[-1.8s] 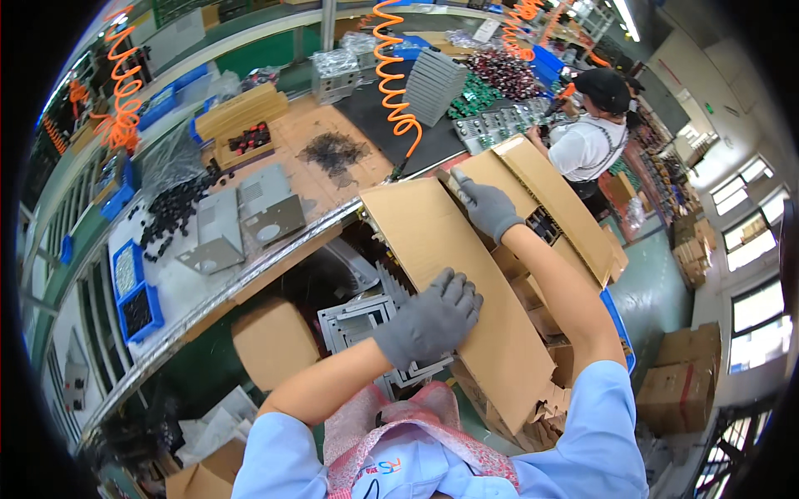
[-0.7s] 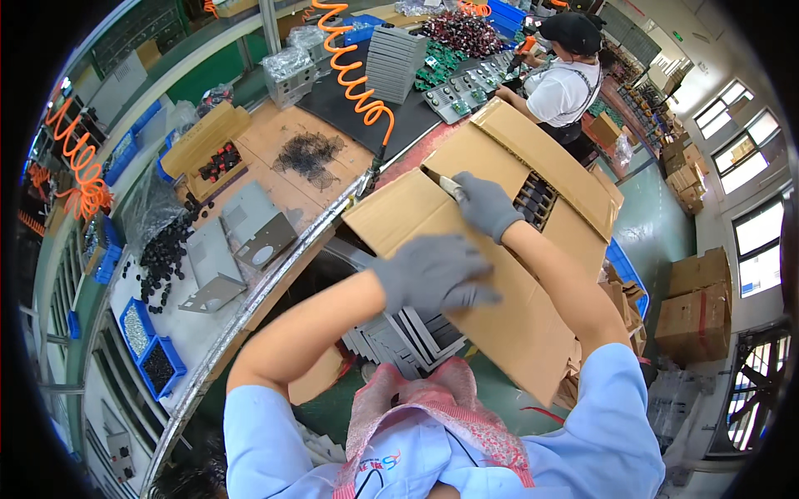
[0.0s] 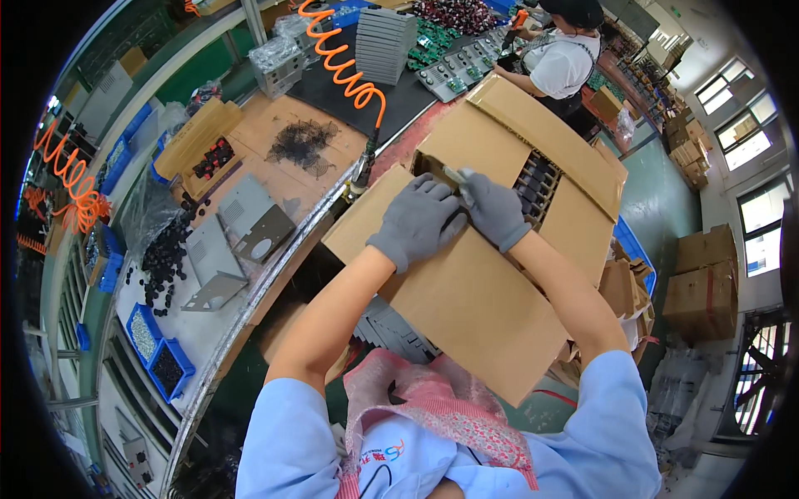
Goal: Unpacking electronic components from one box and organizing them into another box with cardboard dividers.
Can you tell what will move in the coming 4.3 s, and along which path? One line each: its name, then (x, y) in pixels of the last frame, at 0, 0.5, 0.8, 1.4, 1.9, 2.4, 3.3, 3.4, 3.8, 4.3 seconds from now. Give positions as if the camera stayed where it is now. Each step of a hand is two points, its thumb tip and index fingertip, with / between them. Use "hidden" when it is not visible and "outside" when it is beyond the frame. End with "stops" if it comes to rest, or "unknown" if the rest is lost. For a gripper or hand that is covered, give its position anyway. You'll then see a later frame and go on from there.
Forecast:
utility knife: (459, 180) (439, 178) (438, 176) (421, 170) (420, 190) (418, 194) (430, 226) (432, 229) (424, 231) hidden
large creased cardboard panel: (449, 287) (446, 283) (443, 277) (441, 275) (436, 290) (436, 292) (402, 314) (394, 316) (390, 313) (390, 334)
left hand: (462, 221)/(454, 210) (454, 220)/(454, 208) (454, 223)/(452, 212) (448, 226)/(457, 211) (437, 238)/(443, 226) (434, 240)/(442, 228) (388, 304)/(396, 292) (385, 309)/(393, 297) (378, 317)/(382, 306) (347, 280)/(338, 294)
right hand: (467, 195)/(465, 173) (449, 189)/(436, 170) (451, 193)/(442, 176) (437, 196)/(435, 191) (433, 206)/(431, 201) (424, 207)/(425, 200) (441, 240)/(436, 226) (443, 240)/(437, 225) (438, 241)/(433, 232) (422, 236)/(424, 232)

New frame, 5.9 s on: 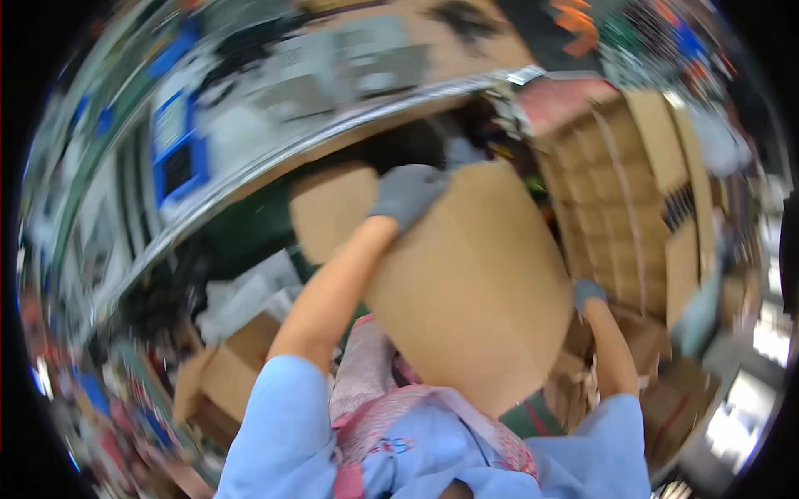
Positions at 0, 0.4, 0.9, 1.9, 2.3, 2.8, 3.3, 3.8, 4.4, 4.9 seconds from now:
utility knife: hidden hidden hidden hidden hidden hidden (572, 337) (570, 282) (553, 383) (630, 483)
large creased cardboard panel: (468, 284) (463, 339) (484, 407) (504, 400) (518, 408) (526, 409) (498, 398) (487, 384) (469, 404) (596, 454)
left hand: (445, 180)/(434, 185) (439, 258)/(427, 256) (450, 380)/(443, 374) (452, 420)/(445, 427) (462, 432)/(460, 436) (494, 457)/(490, 460) (430, 417)/(429, 406) (420, 414)/(416, 403) (383, 465)/(377, 452) (544, 428)/(547, 417)
right hand: (573, 287)/(577, 286) (581, 278)/(586, 271) (589, 269)/(592, 259) (586, 350)/(587, 344) (597, 348)/(600, 342) (595, 345)/(598, 338) (576, 344)/(577, 337) (574, 297)/(576, 288) (549, 385)/(550, 379) (620, 481)/(626, 474)

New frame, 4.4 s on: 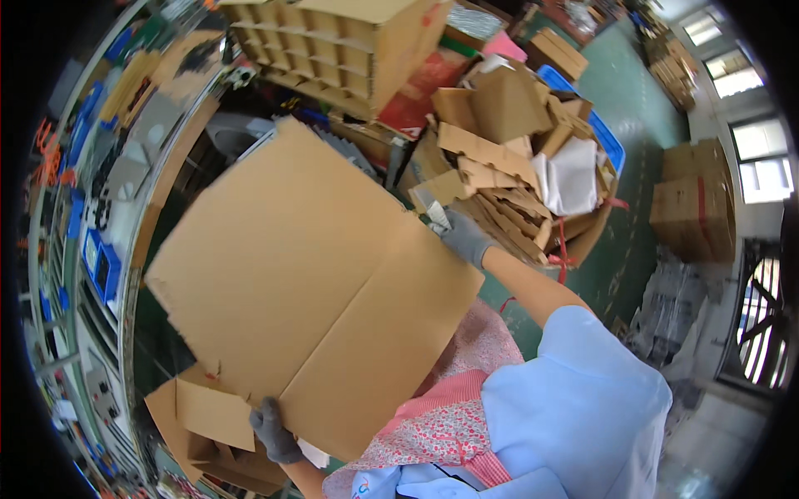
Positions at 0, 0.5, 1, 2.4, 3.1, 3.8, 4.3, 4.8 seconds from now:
utility knife: (438, 217) (683, 258) (717, 325) (651, 276) (616, 253) (574, 257) (549, 267) (579, 255)
large creased cardboard panel: (312, 287) (531, 223) (666, 289) (596, 164) (541, 166) (516, 167) (504, 183) (532, 191)
left hand: (266, 399)/(270, 392) (392, 250)/(397, 238) (499, 271)/(498, 264) (482, 180)/(490, 177) (447, 164)/(448, 159) (401, 159)/(397, 158) (406, 158)/(403, 157) (445, 165)/(443, 161)
right hand: (430, 221)/(437, 217) (664, 266)/(664, 251) (703, 319)/(707, 318) (642, 271)/(649, 270) (611, 256)/(613, 243) (575, 256)/(579, 249) (554, 268)/(553, 260) (580, 259)/(585, 253)

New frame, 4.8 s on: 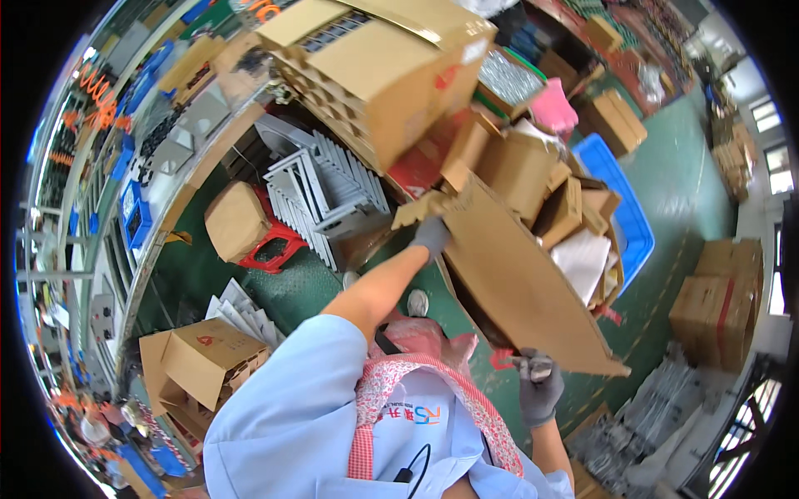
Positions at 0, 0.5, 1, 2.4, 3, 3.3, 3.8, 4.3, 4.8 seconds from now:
utility knife: (524, 363) (366, 132) (337, 71) (440, 35) outside outside (385, 26) outside (452, 6)
large creased cardboard panel: (518, 281) (503, 257) stops
cardboard box of black components: (375, 75) (375, 75) (379, 61) (372, 47) (372, 26) (362, 28) (350, 33) (374, 30) (367, 39)
left hand: (451, 228)/(452, 223) (348, 161)/(352, 152) (303, 47)/(311, 30) (282, 36)/(289, 18) (270, 11)/outside outside outside/(241, 0) (342, 33)/(337, 22) (331, 31)/(327, 18)
right hand: (525, 367)/(530, 364) (367, 143)/(375, 128) (354, 77)/(344, 54) (449, 43)/(454, 28) outside outside (407, 20)/(394, 12) outside (452, 12)/(448, 10)

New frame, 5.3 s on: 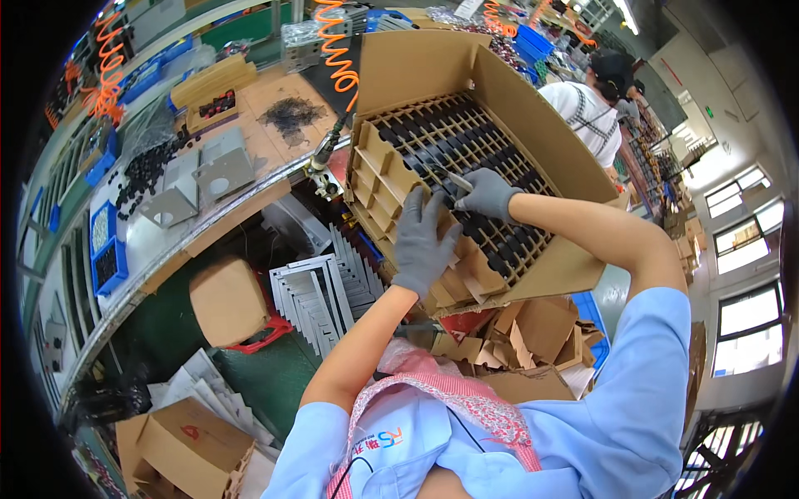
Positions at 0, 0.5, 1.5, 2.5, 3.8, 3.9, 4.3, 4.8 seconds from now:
utility knife: (458, 181) (463, 158) (467, 204) (445, 111) (474, 179) (471, 179) (469, 178) (483, 161)
slotted cardboard divider strip: hidden hidden (435, 215) (467, 185) (415, 229) (429, 231) (445, 225) (454, 190)
left hand: (456, 228)/(438, 194) (456, 223)/(435, 192) (462, 231)/(435, 192) (414, 140)/(434, 140) (387, 182)/(407, 176) (401, 182)/(419, 177) (421, 176)/(439, 175) (416, 167)/(434, 158)
right hand: (457, 208)/(458, 197) (461, 177)/(467, 180) (469, 220)/(473, 216) (448, 130)/(459, 143) (475, 190)/(482, 187) (471, 193)/(479, 190) (476, 191)/(476, 190) (480, 173)/(486, 171)

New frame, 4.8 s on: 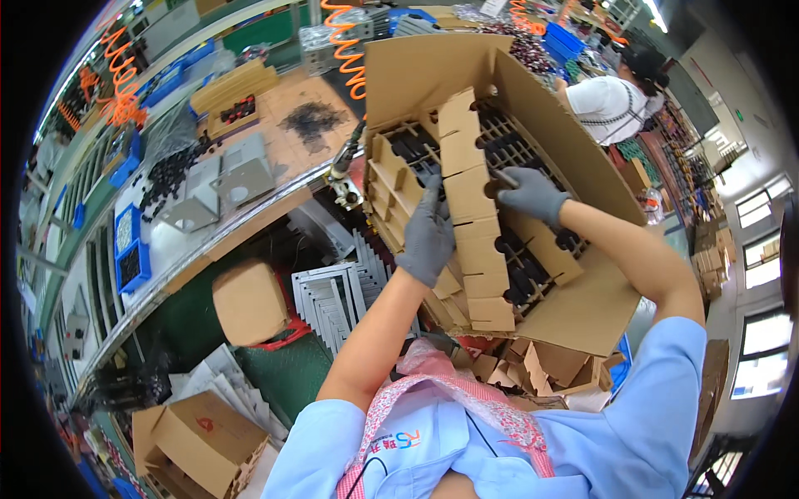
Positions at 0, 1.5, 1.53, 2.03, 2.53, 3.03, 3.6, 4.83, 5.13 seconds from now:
utility knife: (506, 178) (507, 182) (508, 181) (490, 149) (491, 116) (508, 72) (521, 157) (536, 143) (537, 162)
slotted cardboard divider strip: (472, 212) (469, 227) (470, 227) (470, 226) (473, 226) (472, 225) (471, 223) (489, 224) (483, 223)
slotted cardboard divider strip: (522, 218) (497, 212) (499, 211) (491, 213) (493, 213) (489, 217) hidden hidden hidden
slotted cardboard divider strip: hidden hidden hidden (529, 199) (516, 193) (497, 208) (489, 212) hidden hidden
slotted cardboard divider strip: hidden hidden hidden hidden hidden (533, 148) (499, 198) (507, 222) (497, 210)
slotted cardboard divider strip: hidden hidden hidden hidden hidden hidden hidden (519, 192) (503, 197)
left hand: (432, 187)/(452, 176) (466, 184)/(471, 176) (466, 185)/(472, 177) (457, 183)/(467, 180) (456, 179)/(471, 176) (453, 178)/(471, 176) (481, 179)/(480, 171) (457, 158)/(485, 159) (482, 181)/(486, 174)
right hand: (501, 193)/(508, 189) (511, 198)/(516, 196) (513, 195)/(518, 193) (495, 157)/(500, 155) (486, 133)/(489, 130) (503, 92)/(506, 87) (514, 168)/(518, 162) (521, 155)/(531, 169) (541, 173)/(545, 169)

